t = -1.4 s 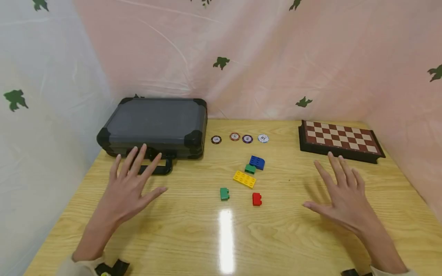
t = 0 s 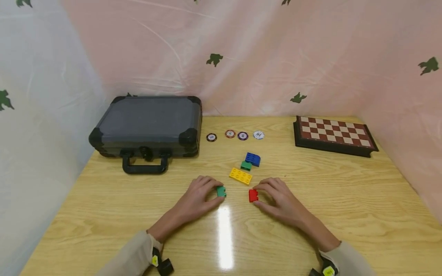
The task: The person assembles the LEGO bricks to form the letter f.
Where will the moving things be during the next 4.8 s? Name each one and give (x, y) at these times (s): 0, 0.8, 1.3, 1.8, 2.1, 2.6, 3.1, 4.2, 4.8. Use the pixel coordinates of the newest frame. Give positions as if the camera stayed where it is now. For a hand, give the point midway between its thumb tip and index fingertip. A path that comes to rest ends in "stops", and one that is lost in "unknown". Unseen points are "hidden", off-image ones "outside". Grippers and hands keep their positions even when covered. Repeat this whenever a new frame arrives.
small green LEGO brick: (221, 192) (223, 192) (228, 192) (233, 194) (234, 193) (234, 194) (233, 193) (235, 197) hidden
small red LEGO brick: (253, 195) (254, 193) (251, 193) (247, 192) (244, 192) (240, 191) (238, 191) (235, 189) (235, 189)
left hand: (224, 192) (227, 193) (231, 193) (234, 194) stops
right hand: (255, 197) (256, 195) (253, 195) (248, 194) (245, 193) (241, 193) (238, 192) (235, 190) (235, 191)

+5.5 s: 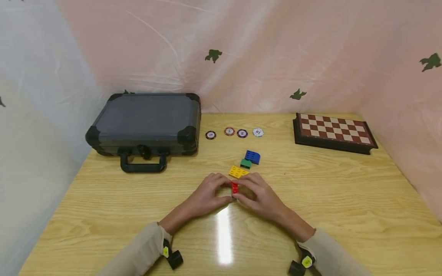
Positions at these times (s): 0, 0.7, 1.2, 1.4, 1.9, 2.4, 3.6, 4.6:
flat yellow LEGO plate: (240, 172) (240, 172) (240, 173) (240, 173) (241, 171) (239, 178) (238, 186) (238, 187)
right hand: (236, 189) (245, 176) (245, 176) (245, 176) (247, 175) (246, 181) (244, 189) (243, 188)

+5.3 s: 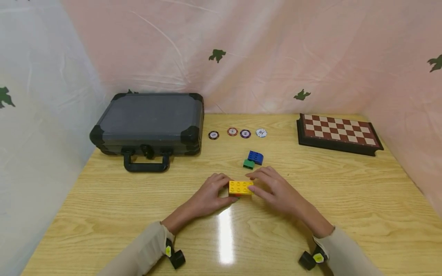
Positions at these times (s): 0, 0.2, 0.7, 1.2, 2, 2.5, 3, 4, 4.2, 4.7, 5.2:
small green LEGO brick: (249, 164) (249, 164) (249, 164) (248, 164) (245, 167) (245, 169) (248, 168) (243, 179) (241, 182) stops
right hand: (249, 183) (254, 174) (254, 166) (251, 164) (247, 168) (246, 169) (249, 170) (243, 179) (240, 182) stops

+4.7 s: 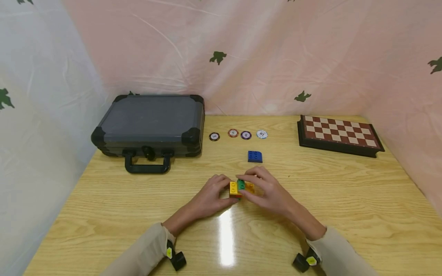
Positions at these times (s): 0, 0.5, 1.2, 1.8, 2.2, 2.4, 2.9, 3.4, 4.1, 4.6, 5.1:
curved blue LEGO brick: (255, 156) (255, 156) (255, 156) (255, 156) (255, 156) (255, 156) (255, 156) (255, 158) (253, 159) (249, 167) (247, 179)
right hand: (240, 185) (239, 186) (237, 187) (237, 187) (253, 168) (259, 161) (257, 156) (257, 158) (254, 160) (252, 169) (249, 180)

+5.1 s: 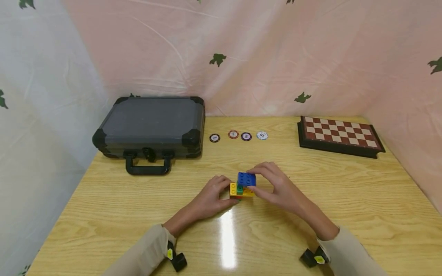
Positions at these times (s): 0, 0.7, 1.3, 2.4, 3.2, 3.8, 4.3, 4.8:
left hand: (238, 195) (238, 195) (239, 195) (238, 195) (238, 195) (238, 195) (234, 190) (233, 184)
right hand: (249, 181) (248, 185) (247, 185) (246, 185) (248, 185) (252, 189) (252, 190) (252, 185)

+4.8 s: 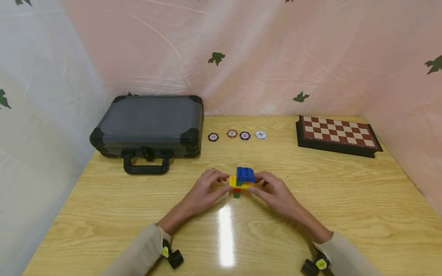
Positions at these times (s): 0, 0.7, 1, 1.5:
small green LEGO brick: (236, 195) (239, 184) (240, 180) (241, 179)
small red LEGO brick: (237, 191) (240, 176) (240, 172) (241, 171)
flat yellow LEGO plate: (241, 184) (242, 170) stops
small green LEGO brick: (239, 183) (241, 166) (240, 162) (239, 162)
curved blue LEGO brick: (245, 175) (246, 159) stops
left hand: (231, 183) (234, 170) (234, 167) (235, 166)
right hand: (251, 184) (251, 171) (252, 167) (251, 167)

